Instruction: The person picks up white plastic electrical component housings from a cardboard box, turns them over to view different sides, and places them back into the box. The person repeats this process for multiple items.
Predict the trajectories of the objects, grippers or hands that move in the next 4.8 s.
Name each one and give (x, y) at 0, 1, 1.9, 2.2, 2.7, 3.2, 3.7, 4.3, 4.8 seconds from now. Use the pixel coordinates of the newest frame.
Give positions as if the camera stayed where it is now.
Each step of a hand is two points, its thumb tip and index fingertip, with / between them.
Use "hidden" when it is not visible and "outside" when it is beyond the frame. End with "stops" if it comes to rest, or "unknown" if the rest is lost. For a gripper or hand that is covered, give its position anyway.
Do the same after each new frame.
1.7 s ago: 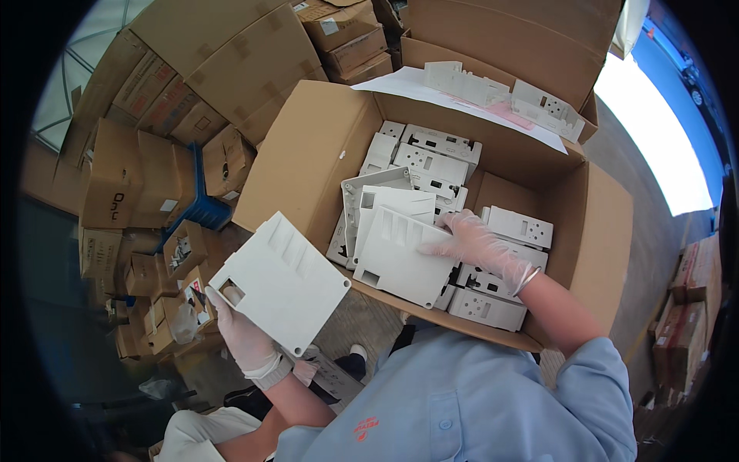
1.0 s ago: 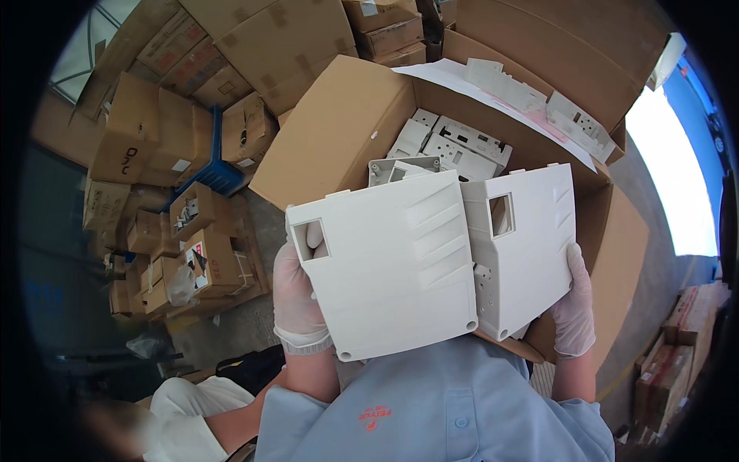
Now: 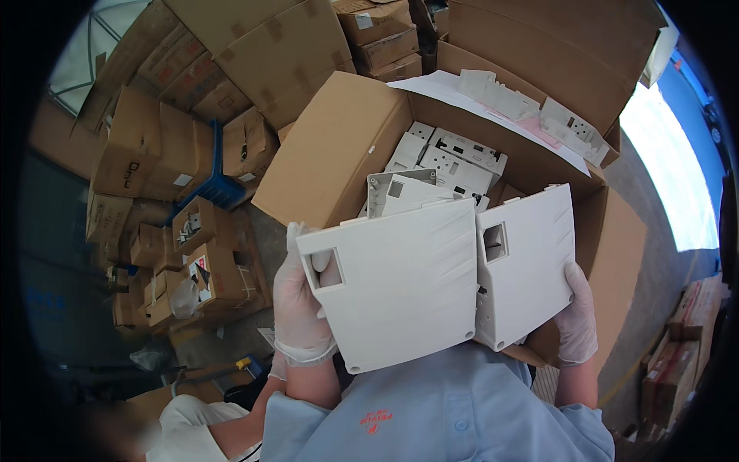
white ribbed plastic housing: (395, 283) (519, 268) (542, 220) (566, 214) stops
white ribbed plastic housing: (525, 263) (574, 297) (548, 213) (570, 207) stops
nested pair of white plastic housings: (406, 192) (406, 192) (406, 192) (418, 218) (482, 235) (553, 186) (554, 193) stops
nested pair of white plastic housings: (469, 152) (469, 152) (469, 152) (469, 152) (469, 152) (469, 152) (469, 152) (462, 163) (476, 208)
left hand: (280, 238)/(319, 252) (457, 354)/(469, 350) (369, 229)/(345, 199) (373, 205)/(367, 206) (399, 242)/(392, 218) (399, 258)/(376, 217) (360, 259)/(334, 226) (381, 272)/(361, 235) (411, 270)/(383, 224)
right hand: (571, 269)/(551, 244) (544, 274)/(517, 246) (528, 217)/(525, 191) (434, 240)/(448, 229) (494, 266)/(497, 222) (563, 206)/(559, 175) (488, 193)/(490, 172) (495, 182)/(487, 164) (526, 228)/(512, 199)

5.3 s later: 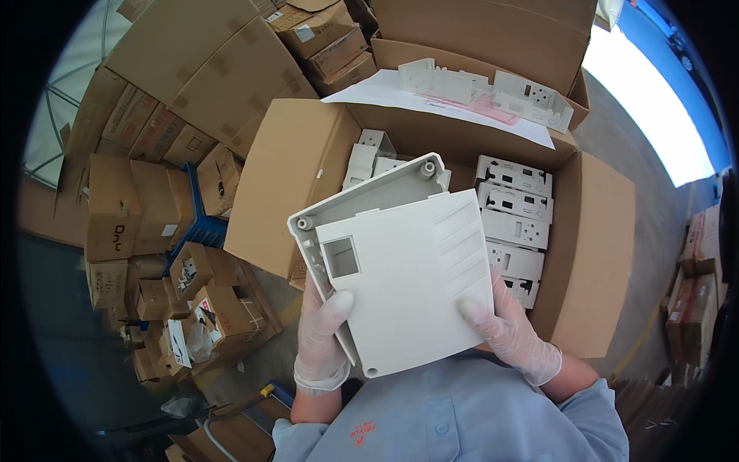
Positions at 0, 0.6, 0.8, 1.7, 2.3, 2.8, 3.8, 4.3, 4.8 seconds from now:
nested pair of white plastic housings: (395, 271) (390, 274) (394, 274) (407, 272) (417, 284) (411, 277) (367, 285) (366, 283) (398, 265)
left hand: (346, 300)/(340, 245) (325, 286)/(340, 246) (336, 293)/(342, 243) (322, 284)/(327, 240) (366, 317)/(356, 252) (314, 311)/(333, 251) (389, 237)/(446, 236) (414, 234)/(473, 246) (421, 235)/(480, 253)
right hand: (464, 308)/(461, 254) (462, 313)/(459, 263) (468, 306)/(462, 261) (378, 385)/(342, 323) (500, 192)/(520, 138) (485, 290)/(469, 244) (350, 415)/(326, 341) (413, 397)/(408, 317) (385, 323)/(358, 244)

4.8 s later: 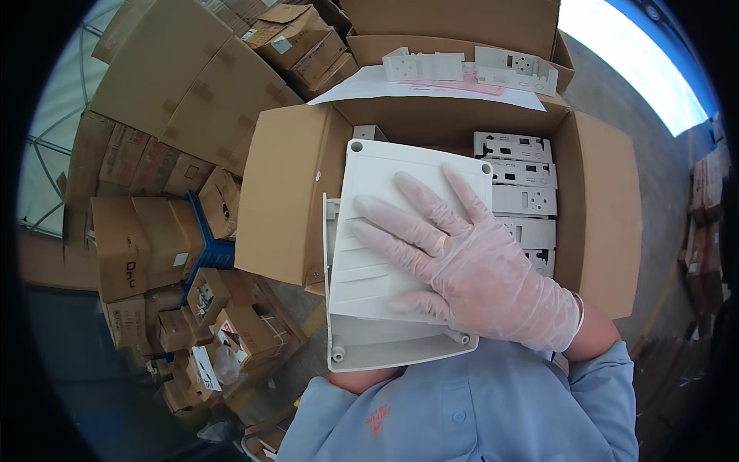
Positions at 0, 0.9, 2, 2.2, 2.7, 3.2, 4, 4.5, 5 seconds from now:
nested pair of white plastic housings: (406, 248) (409, 252) (407, 291) (412, 291) (425, 277) (399, 277) (411, 125) (430, 138) (433, 133)
left hand: (427, 217)/(488, 226) (333, 212)/(393, 209) (308, 250)/(360, 220) (313, 250)/(363, 219) (346, 239)/(368, 215) (320, 234)/(353, 211) (340, 263)/(316, 241) (343, 287)/(316, 263) (423, 242)/(400, 202)
right hand: (403, 312)/(363, 234) (494, 237)/(469, 185) (510, 261)/(491, 208) (515, 262)/(497, 208) (421, 375)/(404, 285) (531, 255)/(516, 193) (443, 135)/(413, 98) (460, 137)/(433, 125) (421, 172)/(416, 149)

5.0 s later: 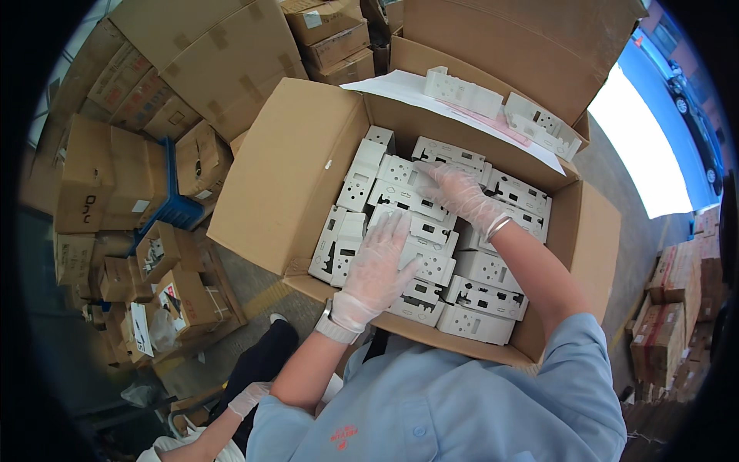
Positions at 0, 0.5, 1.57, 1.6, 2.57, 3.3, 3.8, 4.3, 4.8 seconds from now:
white ribbed plastic housing: (410, 178) (411, 176) (453, 268) (455, 270) (474, 312) (469, 247) (462, 260) (462, 263) (478, 251)
white ribbed plastic housing: (408, 185) (408, 183) (435, 298) (437, 301) (396, 322) (375, 282) (364, 279) (364, 282) (369, 259)
left hand: (414, 260)/(402, 216) (424, 261)/(416, 214) (387, 273)/(383, 240) (386, 275)/(381, 240) (399, 275)/(406, 262) (348, 262)/(342, 235) (349, 276)/(332, 239) (347, 282)/(331, 242) (333, 237)/(335, 222)
right hand: (423, 191)/(424, 167) (421, 173)/(426, 169) (513, 272)/(495, 225) (511, 277)/(497, 226) (485, 274)/(469, 228) (498, 317)/(514, 263) (481, 334)/(492, 283) (480, 337)/(492, 283) (513, 298)/(501, 266)

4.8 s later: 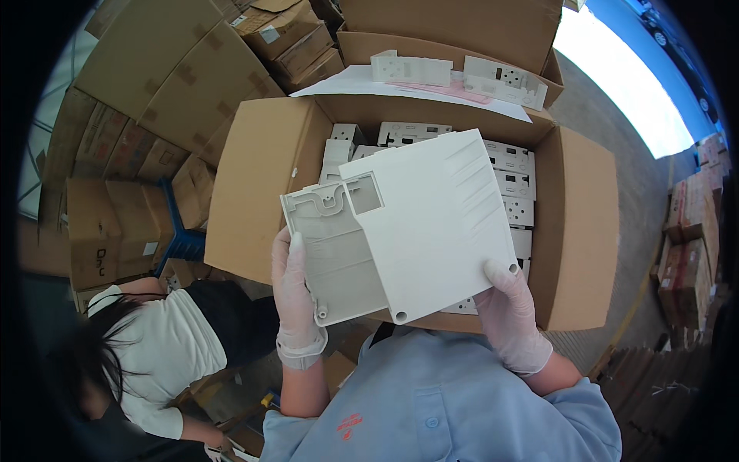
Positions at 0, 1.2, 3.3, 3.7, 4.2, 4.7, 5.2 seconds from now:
white ribbed plastic housing: (434, 225) (445, 253) (415, 234) (406, 243) (422, 263) (501, 222) (518, 244)
white ribbed plastic housing: (337, 254) (398, 275) (414, 249) (405, 255) (394, 247) (368, 261) (381, 255)
left hand: (301, 239)/(306, 225) (399, 224)/(350, 114) (329, 277)/(350, 227) (325, 249)/(348, 225) (329, 246)/(356, 256) (334, 240)/(314, 227) (340, 267)/(330, 265)
right hand: (490, 268)/(480, 235) (503, 277)/(462, 247) (524, 284)/(479, 272) (503, 292)/(464, 275) (466, 308)/(458, 261) (531, 279)/(550, 234) (584, 239)/(568, 205)

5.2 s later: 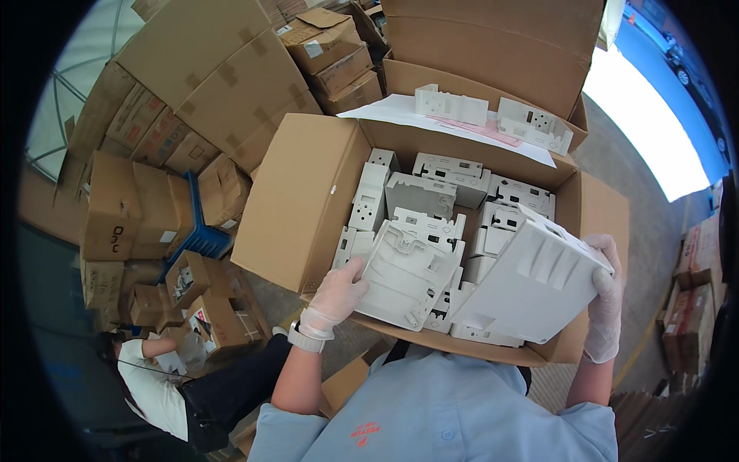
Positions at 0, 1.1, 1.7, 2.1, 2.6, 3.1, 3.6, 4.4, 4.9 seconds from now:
white ribbed plastic housing: (533, 277) (444, 300) (453, 296) (451, 303) (454, 323) (462, 334) (453, 322) (530, 249) (479, 173)
white ribbed plastic housing: (404, 277) (473, 253) (430, 244) (428, 246) (431, 264) (413, 279) (424, 262) (510, 198) (451, 141)
left hand: (364, 284)/(355, 280) (383, 346)/(366, 246) (385, 291)/(402, 265) (412, 322)/(383, 260) (391, 309)/(400, 285) (408, 355)/(390, 293) (396, 328)/(383, 281) (431, 305)/(411, 250) (421, 204)/(411, 181)
right hand: (592, 275)/(581, 245) (535, 306)/(514, 321) (508, 293)/(510, 245) (468, 322)/(505, 241) (420, 414)/(388, 357) (536, 257)/(556, 197) (504, 313)/(491, 281) (553, 242)/(565, 203) (488, 181)/(503, 130)

